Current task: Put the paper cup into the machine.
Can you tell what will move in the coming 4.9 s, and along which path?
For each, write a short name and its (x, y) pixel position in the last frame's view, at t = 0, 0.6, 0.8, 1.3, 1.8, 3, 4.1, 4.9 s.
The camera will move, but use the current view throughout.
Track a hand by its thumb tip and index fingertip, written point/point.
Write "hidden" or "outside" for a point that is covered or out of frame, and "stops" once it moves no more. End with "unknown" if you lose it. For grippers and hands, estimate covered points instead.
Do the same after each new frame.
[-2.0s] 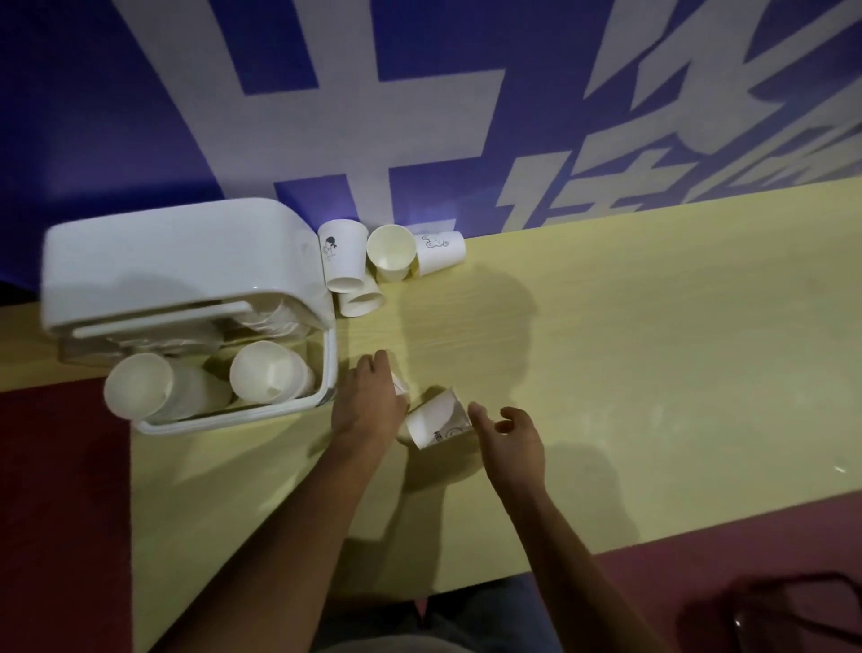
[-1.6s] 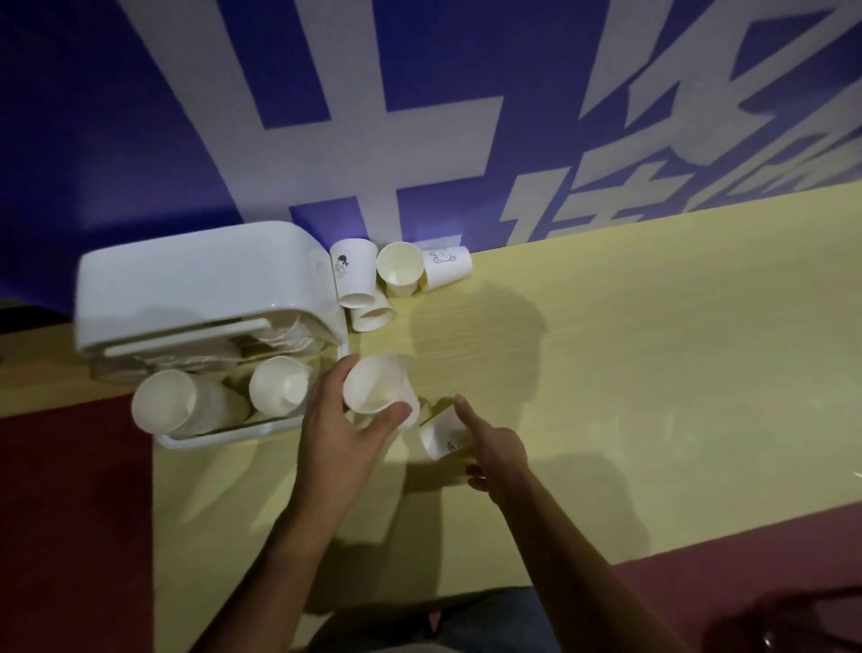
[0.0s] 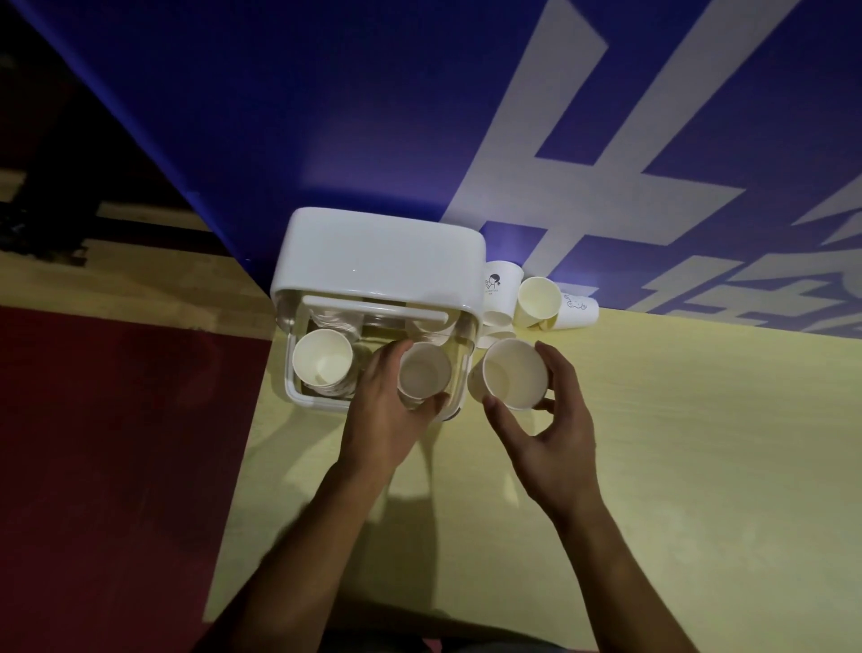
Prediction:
white paper cup: (510, 374) (452, 364) (436, 370) (427, 376) (429, 374) (429, 374) (429, 374) hidden
white paper cup: (537, 302) (537, 302) (537, 302) (537, 302) (537, 302) (566, 358) (563, 400) (427, 370)
white paper cup: (576, 311) (576, 311) (576, 311) (576, 311) (576, 311) (586, 338) (643, 391) (534, 395)
left hand: (446, 397)/(412, 344) (452, 404)/(416, 350) (448, 418)/(416, 354) (436, 421)/(410, 355) (448, 404)/(436, 361) (581, 378)/(574, 323) (590, 426)/(553, 380) (453, 400)/(410, 336)
right hand: (492, 398)/(534, 345) (437, 390)/(475, 332) (422, 394)/(450, 339) (414, 391)/(439, 354) (499, 391)/(501, 380) (580, 359)/(575, 304) (622, 415)/(654, 366) (514, 423)/(561, 365)

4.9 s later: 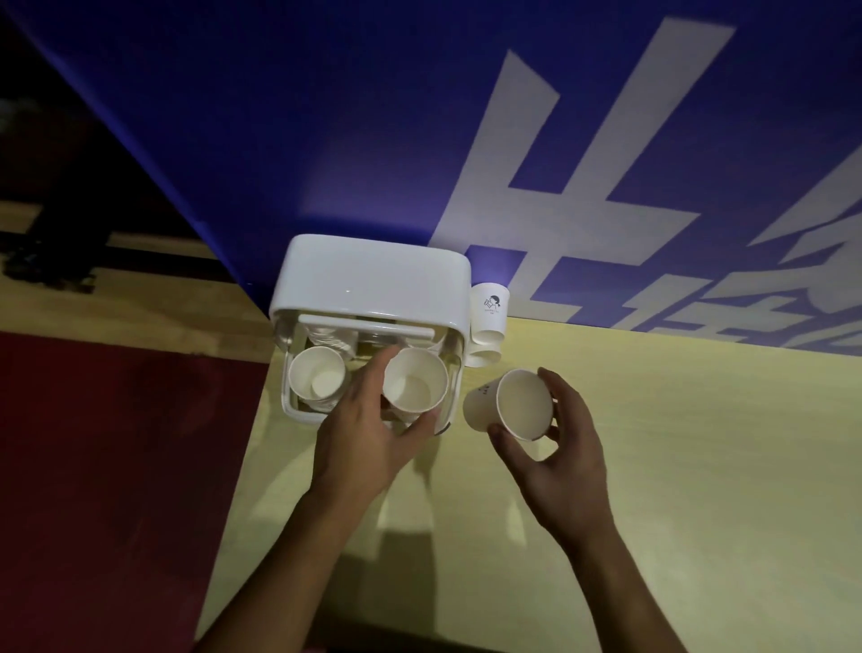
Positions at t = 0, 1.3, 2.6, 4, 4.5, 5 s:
white paper cup: (513, 404) (421, 383) (416, 387) (416, 387) hidden hidden
white paper cup: (489, 312) (489, 312) (490, 311) (637, 370) (514, 401) (508, 402)
white paper cup: (483, 354) (483, 354) (483, 354) (537, 376) (408, 391) (421, 384)
left hand: (437, 409)/(397, 350) (377, 389)/(383, 359) (439, 432)/(434, 406) (573, 385)/(531, 343) (445, 406)/(391, 356) (445, 402)/(407, 353)
right hand: (494, 430)/(537, 375) (398, 405)/(434, 353) (473, 291)/(495, 306) (630, 379)/(655, 345) (496, 424)/(530, 370) (492, 425)/(532, 373)

